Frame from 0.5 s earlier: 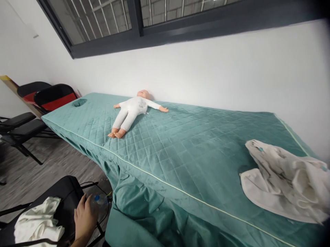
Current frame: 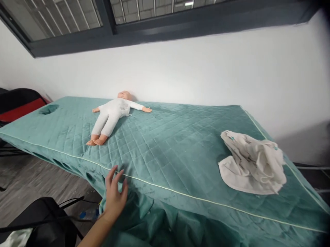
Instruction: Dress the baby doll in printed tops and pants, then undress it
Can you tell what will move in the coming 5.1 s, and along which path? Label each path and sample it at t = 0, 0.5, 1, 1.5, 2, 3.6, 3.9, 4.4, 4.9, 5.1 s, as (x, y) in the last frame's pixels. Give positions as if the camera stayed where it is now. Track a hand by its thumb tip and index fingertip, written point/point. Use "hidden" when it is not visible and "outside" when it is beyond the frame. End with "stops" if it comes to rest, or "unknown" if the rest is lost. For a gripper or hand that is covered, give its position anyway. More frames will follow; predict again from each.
white printed baby top: (241, 177) (220, 163) (201, 151) (178, 132) (179, 128) (179, 138) (179, 138) (175, 152) (180, 137) (186, 133)
white printed baby pants: (260, 154) (218, 140) (187, 130) (177, 142) (171, 142) (250, 164) (255, 164) (261, 163) stops
left hand: (124, 180)/(122, 170) (180, 145)/(182, 137) (178, 137)/(175, 127) (162, 128)/(164, 127) (164, 128)/(169, 125) (162, 128)/(161, 123) (158, 133)/(157, 130) (171, 123)/(171, 129) (158, 108)/(159, 106) (148, 109)/(150, 106)

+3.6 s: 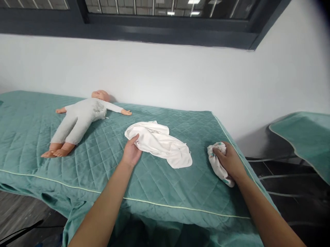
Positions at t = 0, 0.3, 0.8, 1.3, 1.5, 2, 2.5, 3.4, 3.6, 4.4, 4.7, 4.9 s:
white printed baby top: (159, 143) (159, 143) (151, 163) (155, 149) (163, 142) (163, 144) (154, 159) (152, 155) (153, 153) (157, 137) stops
white printed baby pants: (220, 163) (223, 164) (228, 162) stops
left hand: (141, 134)/(141, 127) (137, 139)/(136, 135) (147, 132)/(147, 139) (131, 116)/(132, 113) (121, 115)/(123, 111) (121, 117)/(118, 121) (142, 149)/(145, 145) (142, 140)/(137, 130) (144, 139)/(138, 128) (149, 121)/(144, 115) (150, 122)/(143, 119) (151, 125)/(144, 121)
right hand: (215, 147)/(220, 141) (217, 143)/(226, 133) (151, 131)/(133, 118) (153, 124)/(172, 127) (186, 116)/(184, 111) (210, 118)/(203, 117) (165, 152)/(158, 145) (163, 141)/(166, 131) (163, 141)/(167, 129) (163, 126)/(168, 119) (162, 126)/(168, 122) (161, 129)/(166, 124)

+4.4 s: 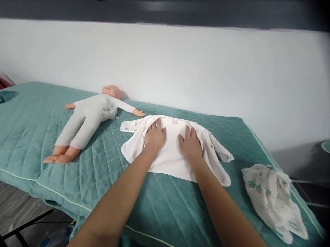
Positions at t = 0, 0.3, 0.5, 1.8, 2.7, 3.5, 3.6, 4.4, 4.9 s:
left hand: (164, 128)/(158, 119) (164, 129)/(156, 124) (166, 133)/(158, 126) (169, 155)/(167, 147) (168, 156)/(167, 148) stops
right hand: (181, 135)/(187, 126) (180, 135)/(186, 130) (178, 139)/(184, 132) (231, 148)/(221, 145) (219, 146)/(218, 143) (215, 146)/(215, 140) (208, 147)/(208, 142) (209, 149)/(209, 147) (219, 149)/(219, 145)

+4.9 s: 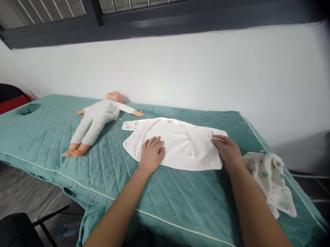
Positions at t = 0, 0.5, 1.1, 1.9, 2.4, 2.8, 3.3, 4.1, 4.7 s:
white printed baby top: (173, 144) (173, 144) (168, 143) stops
left hand: (163, 148)/(165, 143) (163, 145)/(163, 137) (160, 128)/(157, 119) (153, 124)/(154, 119) (154, 125)/(155, 120) (155, 125)/(156, 122) (159, 128)/(162, 127) (162, 129)/(160, 123) (161, 139)/(159, 131)
right hand: (211, 139)/(212, 137) (185, 141)/(184, 134) (173, 134)/(182, 126) (180, 134)/(187, 124) (179, 134)/(185, 124) (177, 135)/(181, 126) (176, 135)/(177, 128) (165, 138)/(169, 130) (164, 144)/(169, 136)

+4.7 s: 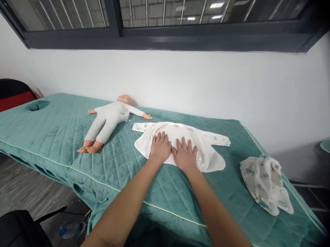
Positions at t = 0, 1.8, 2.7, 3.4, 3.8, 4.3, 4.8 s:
baby doll with white cloth body: (113, 113) (125, 111) (183, 133) (182, 133) (186, 135) (192, 136) (192, 136)
white printed baby top: (174, 143) (174, 143) (174, 143) (160, 149) stops
left hand: (170, 142)/(167, 135) (114, 110)/(119, 114) (176, 134)/(176, 136) (155, 131)/(154, 131) (149, 127)/(149, 129) (147, 125)/(147, 127) (150, 126)/(150, 128)
right hand: (173, 147)/(177, 139) (129, 94)/(137, 96) (186, 113)/(193, 111) (155, 126)/(158, 121) (154, 124)/(160, 123) (158, 128)/(165, 128) (157, 129)/(164, 128)

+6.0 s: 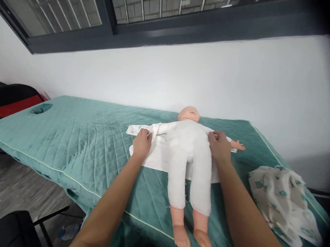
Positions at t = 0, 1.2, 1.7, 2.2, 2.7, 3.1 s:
baby doll with white cloth body: (189, 139) (176, 141) stops
white printed baby top: (157, 148) (161, 139) (162, 136) (165, 141) (164, 143) (170, 144)
left hand: (150, 134)/(149, 135) (179, 139)/(187, 135) (180, 129)/(179, 124) (150, 163)/(152, 154) (147, 167)/(150, 167) (163, 135)/(166, 132)
right hand: (211, 134)/(211, 134) (188, 140)/(188, 129) (190, 140)/(188, 129) (189, 140)/(188, 130) stops

